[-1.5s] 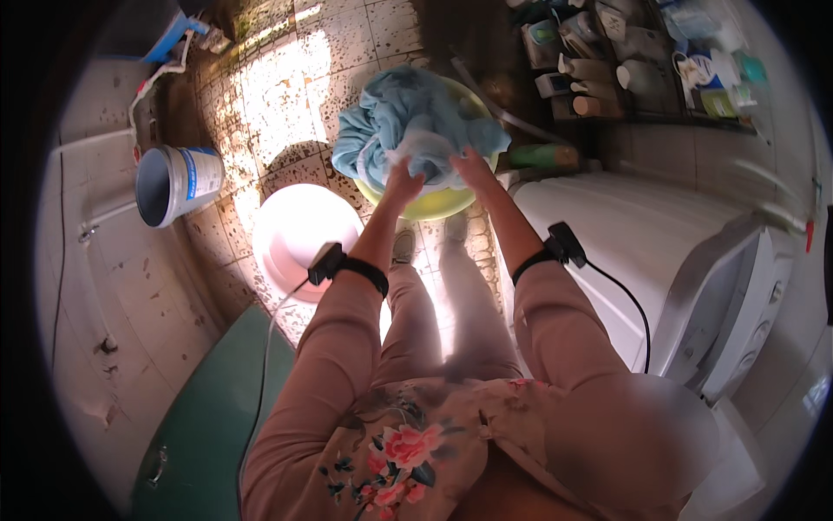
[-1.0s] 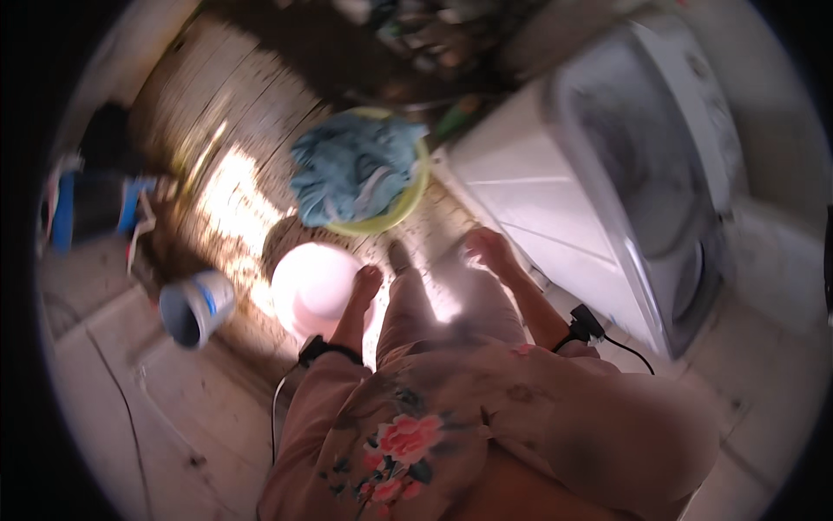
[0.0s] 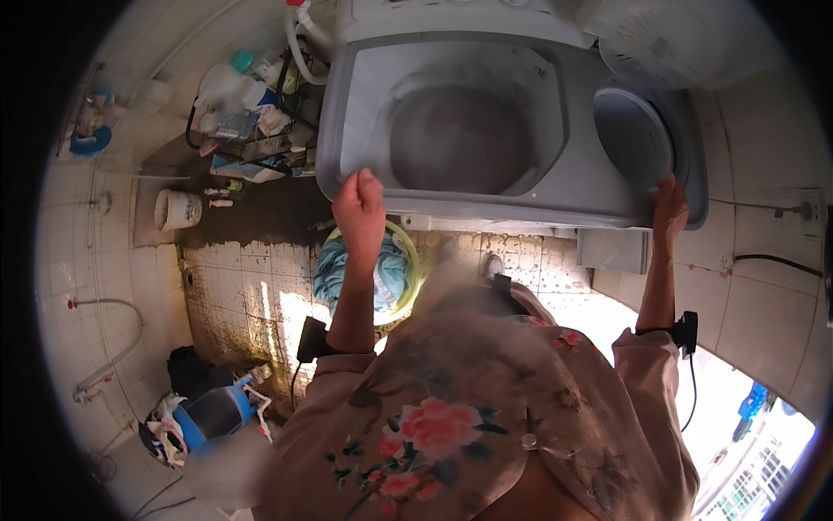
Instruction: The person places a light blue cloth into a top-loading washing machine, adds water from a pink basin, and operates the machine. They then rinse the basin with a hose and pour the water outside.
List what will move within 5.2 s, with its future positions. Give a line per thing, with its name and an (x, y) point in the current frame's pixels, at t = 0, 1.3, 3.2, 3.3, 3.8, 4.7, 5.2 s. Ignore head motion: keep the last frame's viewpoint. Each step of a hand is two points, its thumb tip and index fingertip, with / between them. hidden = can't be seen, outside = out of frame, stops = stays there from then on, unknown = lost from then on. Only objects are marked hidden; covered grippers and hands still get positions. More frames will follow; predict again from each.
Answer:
left hand: (368, 175)/(375, 188) (446, 130)/(434, 110) (439, 122)/(433, 125) (444, 129)/(436, 136) (438, 131)/(428, 137) (438, 114)/(416, 99) (424, 109)/(407, 100)

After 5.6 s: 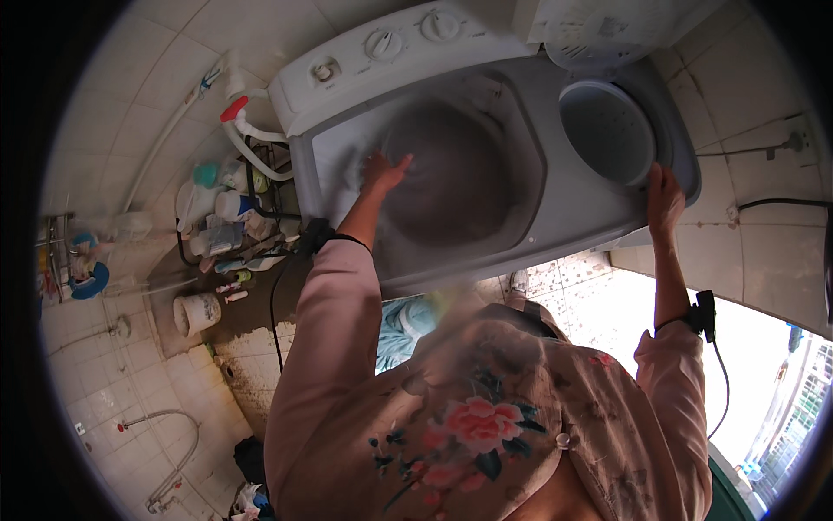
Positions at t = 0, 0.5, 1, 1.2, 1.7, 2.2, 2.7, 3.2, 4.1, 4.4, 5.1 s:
wet grey garment: hidden (452, 164) (438, 207) (448, 178) (452, 192) (433, 201) (422, 189) (423, 176) (427, 199) (421, 198) (435, 167)
left hand: (410, 158)/(374, 150) (443, 163)/(432, 158) (378, 189)/(393, 180) (474, 158)/(478, 162) (413, 172)/(392, 148) (402, 166)/(404, 175) (374, 152)/(372, 149) (452, 228)/(450, 210) (390, 202)/(398, 192) (391, 199)/(383, 206) (354, 204)/(352, 203)

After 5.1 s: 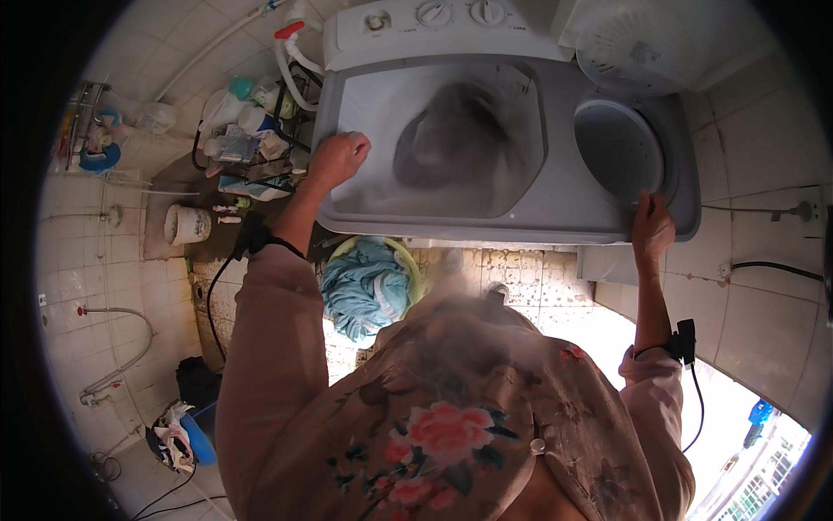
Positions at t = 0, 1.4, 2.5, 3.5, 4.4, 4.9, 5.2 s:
left hand: (366, 147)/(364, 146) (374, 149)/(369, 147) (376, 152)/(372, 147) (378, 155)/(374, 144) (381, 156)/(373, 149) (400, 79)/(393, 80) (442, 15)/(425, 13)

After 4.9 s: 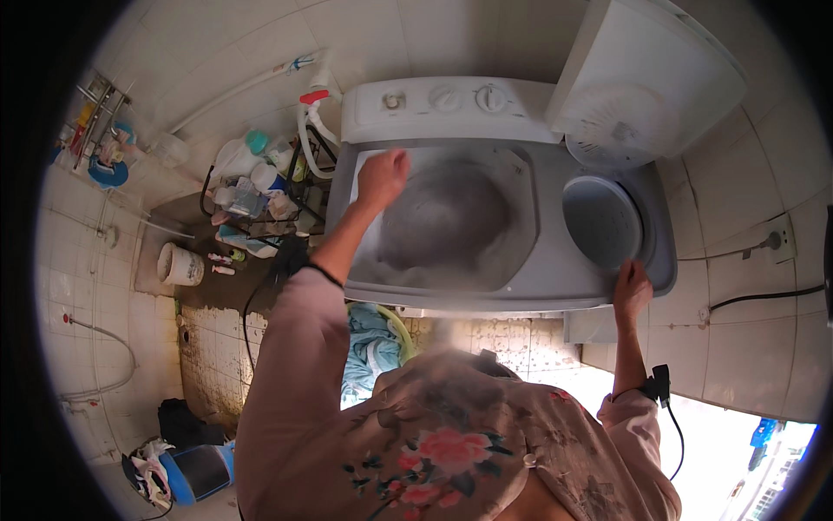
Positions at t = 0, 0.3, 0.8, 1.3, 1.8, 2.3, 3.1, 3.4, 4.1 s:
yellow-green plastic basin: (372, 349) (372, 349) (372, 349) (372, 349) (372, 349) (372, 349) (372, 349) (372, 349) (332, 426)
light blue cloth: (367, 352) (367, 352) (367, 352) (367, 352) (367, 352) (367, 352) (367, 352) (367, 352) (325, 435)
left hand: (408, 158)/(402, 158) (448, 98)/(433, 95) (450, 96)/(437, 96) (301, 195)/(299, 196) (321, 423)/(325, 422) (361, 427)/(367, 425) (358, 402)/(368, 397) (347, 428)/(352, 417) (350, 484)/(354, 477)
right hand: (628, 258)/(628, 272) (629, 259)/(630, 272) (630, 261)/(629, 273) (631, 252)/(633, 256) (561, 256)/(558, 257) (377, 343)/(385, 347) (380, 285)/(393, 283) (347, 311)/(339, 303) (288, 391)/(293, 385)

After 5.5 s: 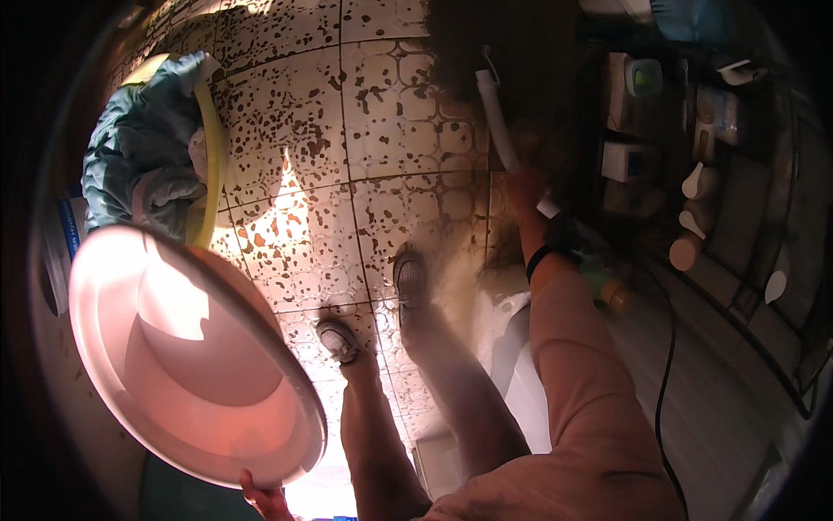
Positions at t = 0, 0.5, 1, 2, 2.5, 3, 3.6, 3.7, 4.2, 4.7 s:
pink plastic basin: (197, 354) (397, 189) (495, 173) (506, 184) stops
grey corrugated drain hose: (505, 143) (598, 143) (545, 225) (558, 237) stops
white washer control knob: hidden hidden hidden (704, 514) (695, 494) outside stops
left hand: (247, 476)/(246, 459) (318, 315)/(320, 299) (434, 257)/(430, 256) (332, 346)/(334, 325) (505, 367)/(489, 359) (447, 368)/(438, 358) (414, 364)/(408, 358) (413, 370)/(406, 370) (380, 364)/(374, 381) (375, 366)/(372, 374)
right hand: (506, 178)/(524, 168) (582, 191)/(591, 177) (521, 222)/(543, 206) (705, 503)/(708, 498) (693, 493)/(696, 490) outside outside outside outside outside

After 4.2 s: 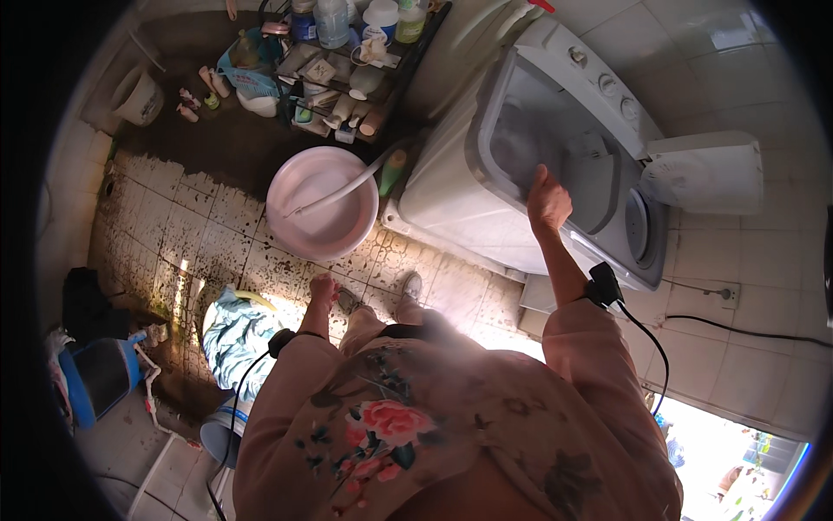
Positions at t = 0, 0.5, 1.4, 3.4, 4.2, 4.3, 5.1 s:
pink plastic basin: (323, 203) (323, 203) (323, 203) (323, 207) (322, 208) (321, 207) (432, 216)
left hand: (330, 274)/(331, 278) (330, 276)/(334, 279) (332, 271)/(338, 275) (375, 196)/(358, 192) (379, 214)/(378, 220) (382, 220)/(384, 227) (477, 123)/(473, 115)
right hand: (541, 166)/(540, 181) (544, 164)/(545, 178) (546, 164)/(548, 175) (596, 201)/(602, 203) (574, 201)/(573, 223) (569, 199)/(567, 223) (562, 194)/(548, 196)

